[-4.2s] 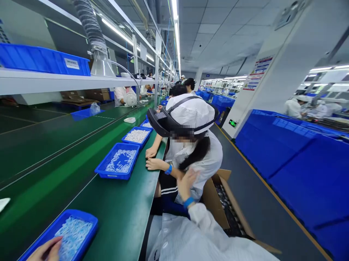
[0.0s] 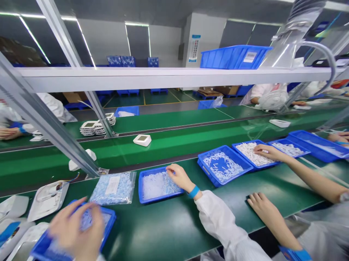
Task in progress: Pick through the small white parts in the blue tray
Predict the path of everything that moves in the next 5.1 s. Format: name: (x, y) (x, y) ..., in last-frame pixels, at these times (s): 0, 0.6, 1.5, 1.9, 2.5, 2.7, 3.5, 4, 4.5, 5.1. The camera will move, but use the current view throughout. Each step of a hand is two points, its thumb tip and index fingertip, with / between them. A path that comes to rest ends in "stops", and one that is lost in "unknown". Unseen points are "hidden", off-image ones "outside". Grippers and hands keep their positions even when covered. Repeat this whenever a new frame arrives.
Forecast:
left hand: (111, 198)/(110, 193) (157, 176)/(160, 175) (159, 176)/(160, 177) (161, 174)/(163, 176) (160, 172)/(163, 173) (160, 172)/(163, 174) (161, 173)/(163, 173) stops
right hand: (169, 172)/(166, 171) (164, 177)/(165, 177) (169, 174)/(166, 176) (166, 170)/(163, 170) (162, 173)/(161, 176) (161, 175)/(160, 177) (164, 172)/(165, 176) stops

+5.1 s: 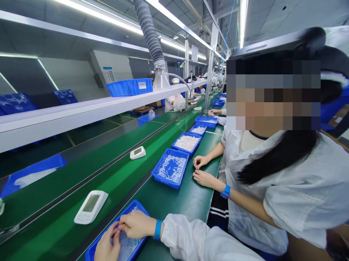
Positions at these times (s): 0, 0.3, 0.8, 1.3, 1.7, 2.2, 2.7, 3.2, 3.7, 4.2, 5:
left hand: (118, 230)/(119, 223) (119, 229)/(121, 228) (116, 230)/(119, 229) (116, 231)/(120, 230) (115, 234)/(120, 237) (113, 238)/(119, 242) (111, 232)/(117, 232) (113, 234)/(118, 239) (112, 235)/(119, 238) (112, 233)/(119, 233) (115, 230)/(118, 231)
right hand: (121, 227)/(121, 226) (122, 225)/(120, 228) (119, 224)/(120, 230) (120, 225)/(120, 230) (122, 228)/(122, 232) (121, 230)/(121, 235) (116, 226)/(119, 232) (117, 226)/(122, 233) (117, 226)/(122, 234) (116, 223)/(121, 232) (118, 225)/(118, 229)

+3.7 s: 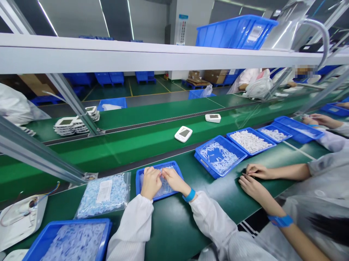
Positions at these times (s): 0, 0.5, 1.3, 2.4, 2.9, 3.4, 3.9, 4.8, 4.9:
left hand: (157, 174)/(161, 179) (158, 173)/(162, 176) (160, 172)/(161, 174) (159, 172)/(161, 173) (159, 173)/(163, 176) (160, 172)/(163, 170) (159, 172)/(161, 175) (153, 179)/(155, 176) (153, 181)/(155, 178)
right hand: (162, 171)/(164, 178) (163, 168)/(164, 176) (163, 171)/(161, 173) (162, 170)/(166, 176) (163, 172)/(165, 177) (163, 168)/(165, 175) (163, 169)/(166, 175) (199, 162)/(195, 161) (181, 170)/(178, 171)

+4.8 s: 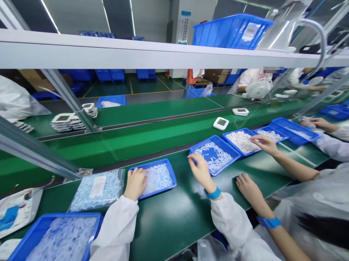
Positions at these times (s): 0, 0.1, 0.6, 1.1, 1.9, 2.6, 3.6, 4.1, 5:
left hand: (145, 176)/(148, 173) (145, 178)/(148, 175) (144, 176)/(147, 176) (144, 171)/(146, 171) (152, 172)/(155, 172) (152, 173)/(155, 174) (150, 176)/(155, 180) (152, 173)/(156, 170) (150, 176)/(154, 179)
right hand: (190, 161)/(186, 160) (172, 168)/(169, 169) (163, 172)/(162, 174) (161, 171)/(162, 173) (156, 171)/(156, 173) (157, 172)/(159, 176) (161, 177)/(157, 180) (158, 172)/(159, 176) (158, 173)/(160, 180)

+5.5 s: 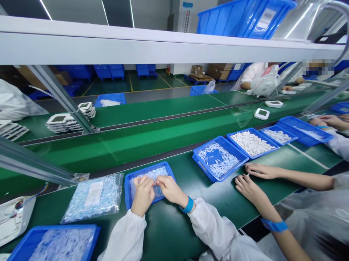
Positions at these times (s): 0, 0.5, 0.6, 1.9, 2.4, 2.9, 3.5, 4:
right hand: (158, 181)/(159, 188) (159, 183)/(158, 188) (159, 182)/(158, 188) (274, 202)/(267, 208) (208, 191)/(198, 191) (242, 191)/(238, 185) (203, 182)/(196, 181) (155, 182)/(158, 183)

